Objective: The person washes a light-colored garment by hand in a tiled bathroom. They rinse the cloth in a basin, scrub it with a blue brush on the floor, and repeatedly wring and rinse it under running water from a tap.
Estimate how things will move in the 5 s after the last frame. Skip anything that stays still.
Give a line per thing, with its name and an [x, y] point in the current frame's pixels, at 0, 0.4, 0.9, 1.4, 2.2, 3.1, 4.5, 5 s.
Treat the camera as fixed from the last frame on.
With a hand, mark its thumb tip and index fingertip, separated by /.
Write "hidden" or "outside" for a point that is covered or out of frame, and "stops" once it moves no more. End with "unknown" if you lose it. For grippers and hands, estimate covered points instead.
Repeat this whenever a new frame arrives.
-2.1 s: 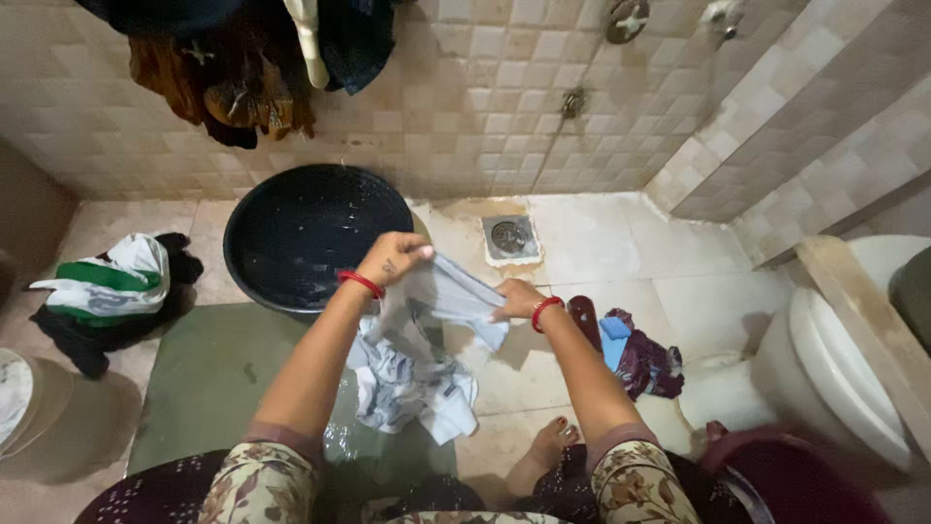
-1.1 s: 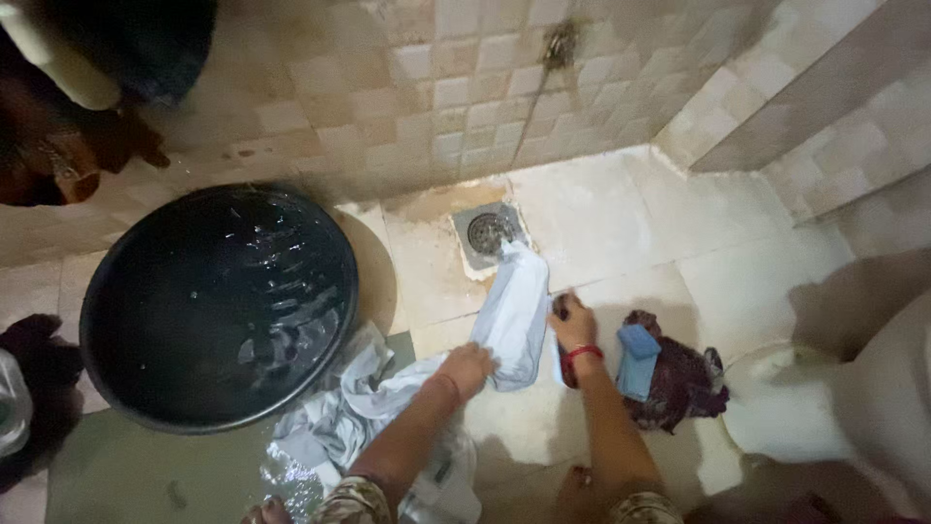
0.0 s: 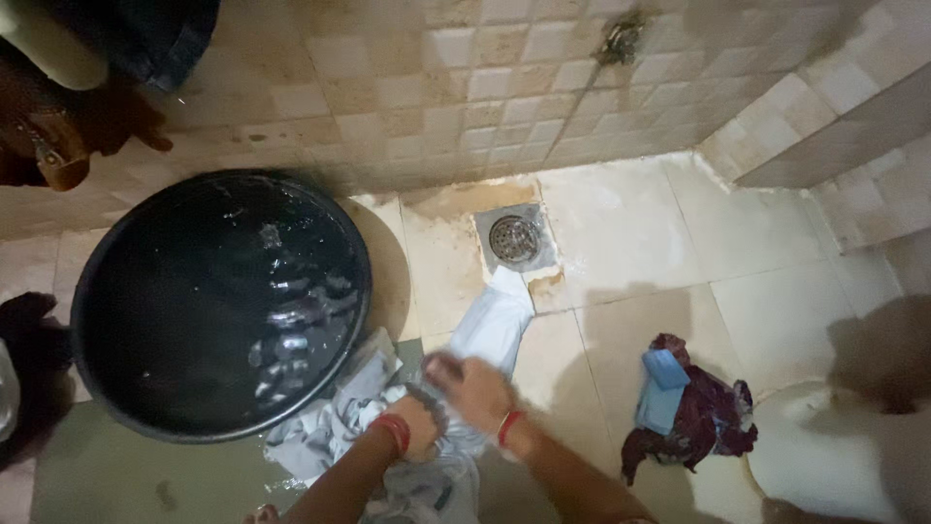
pale blue-white shirt: [422, 400] [430, 400] [408, 417] [426, 415] [425, 410] [422, 424] [409, 422] [404, 424]
dark maroon scrub brush: [454, 380] [583, 331] [498, 314] [606, 353] [606, 353] [606, 353] [533, 400] [564, 345]
left hand: [432, 449]/[430, 427] [463, 353]/[452, 343] [460, 429]/[455, 431] [475, 328]/[471, 317] [454, 311]/[471, 302] [500, 329]/[501, 330] [485, 426]/[490, 388] [488, 413]/[492, 387]
right hand: [474, 324]/[467, 304] [564, 330]/[591, 299] [489, 319]/[509, 308] [516, 319]/[509, 302] [506, 326]/[500, 317] [548, 305]/[555, 284] [526, 353]/[532, 327] [535, 351]/[541, 319]

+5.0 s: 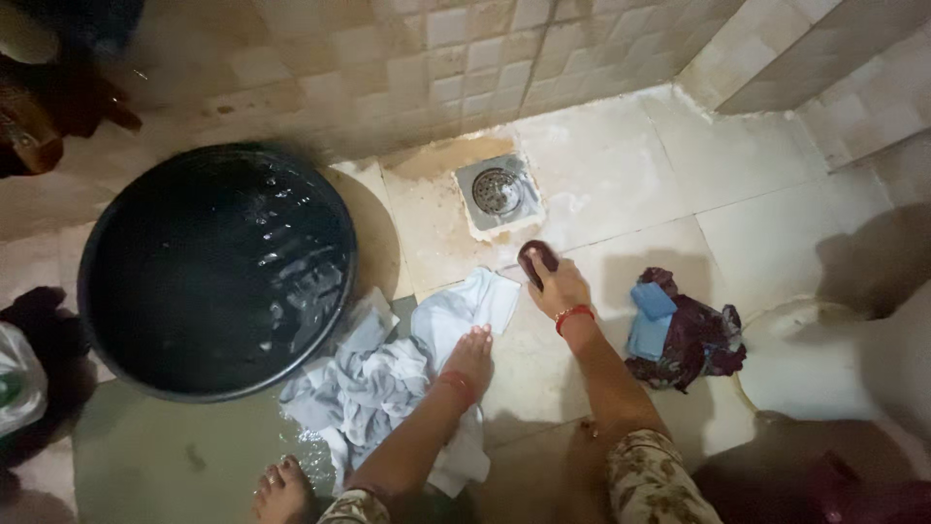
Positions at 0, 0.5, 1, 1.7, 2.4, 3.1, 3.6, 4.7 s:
dark maroon scrub brush: [543, 272] [506, 308] [482, 297] [575, 275] [581, 269] [497, 305] [524, 257] [591, 276]
left hand: [487, 362]/[489, 337] [483, 363]/[487, 340] [486, 363]/[485, 345] [498, 326]/[501, 321] [497, 270]/[500, 262] [466, 335]/[469, 299] [469, 328]/[470, 302] [475, 271]/[472, 264]
right hand: [525, 295]/[528, 264] [492, 296]/[487, 290] [494, 287]/[483, 260] [554, 284]/[573, 251] [554, 281]/[576, 249] [497, 315]/[495, 276] [511, 289]/[513, 255] [570, 284]/[590, 251]

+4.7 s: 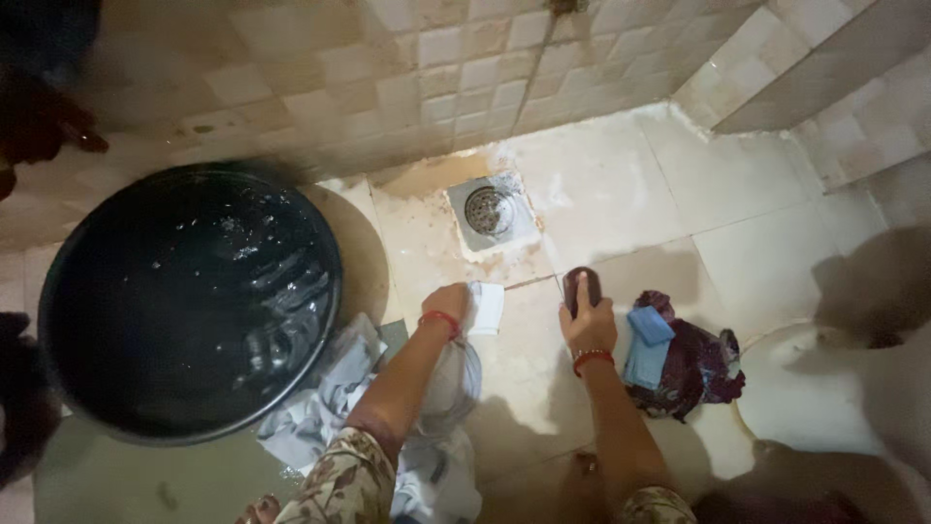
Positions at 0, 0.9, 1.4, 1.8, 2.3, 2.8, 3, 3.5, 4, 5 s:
pale blue-white shirt: [386, 400] [412, 382] [402, 383] [408, 375] [402, 379] [402, 373] [414, 372] [423, 377] [438, 375] [414, 365]
dark maroon scrub brush: [583, 298] [517, 296] [426, 319] [456, 279] [426, 350] [442, 331] [506, 249] [596, 317] [596, 317] [509, 255]
left hand: [466, 292]/[464, 285] [438, 385]/[445, 373] [431, 409]/[433, 406] [434, 407]/[442, 397] [432, 404]/[441, 389] [436, 407]/[444, 392] [445, 390]/[447, 383] [451, 379]/[458, 367] [432, 318]/[432, 295] [390, 356]/[380, 324]
right hand: [563, 304]/[583, 270] [492, 313]/[505, 271] [467, 290]/[451, 263] [473, 289]/[466, 261] [450, 344]/[424, 316] [468, 311]/[455, 284] [505, 276]/[514, 239] [518, 262]/[506, 263] [610, 224]/[616, 212] [489, 272]/[498, 248]

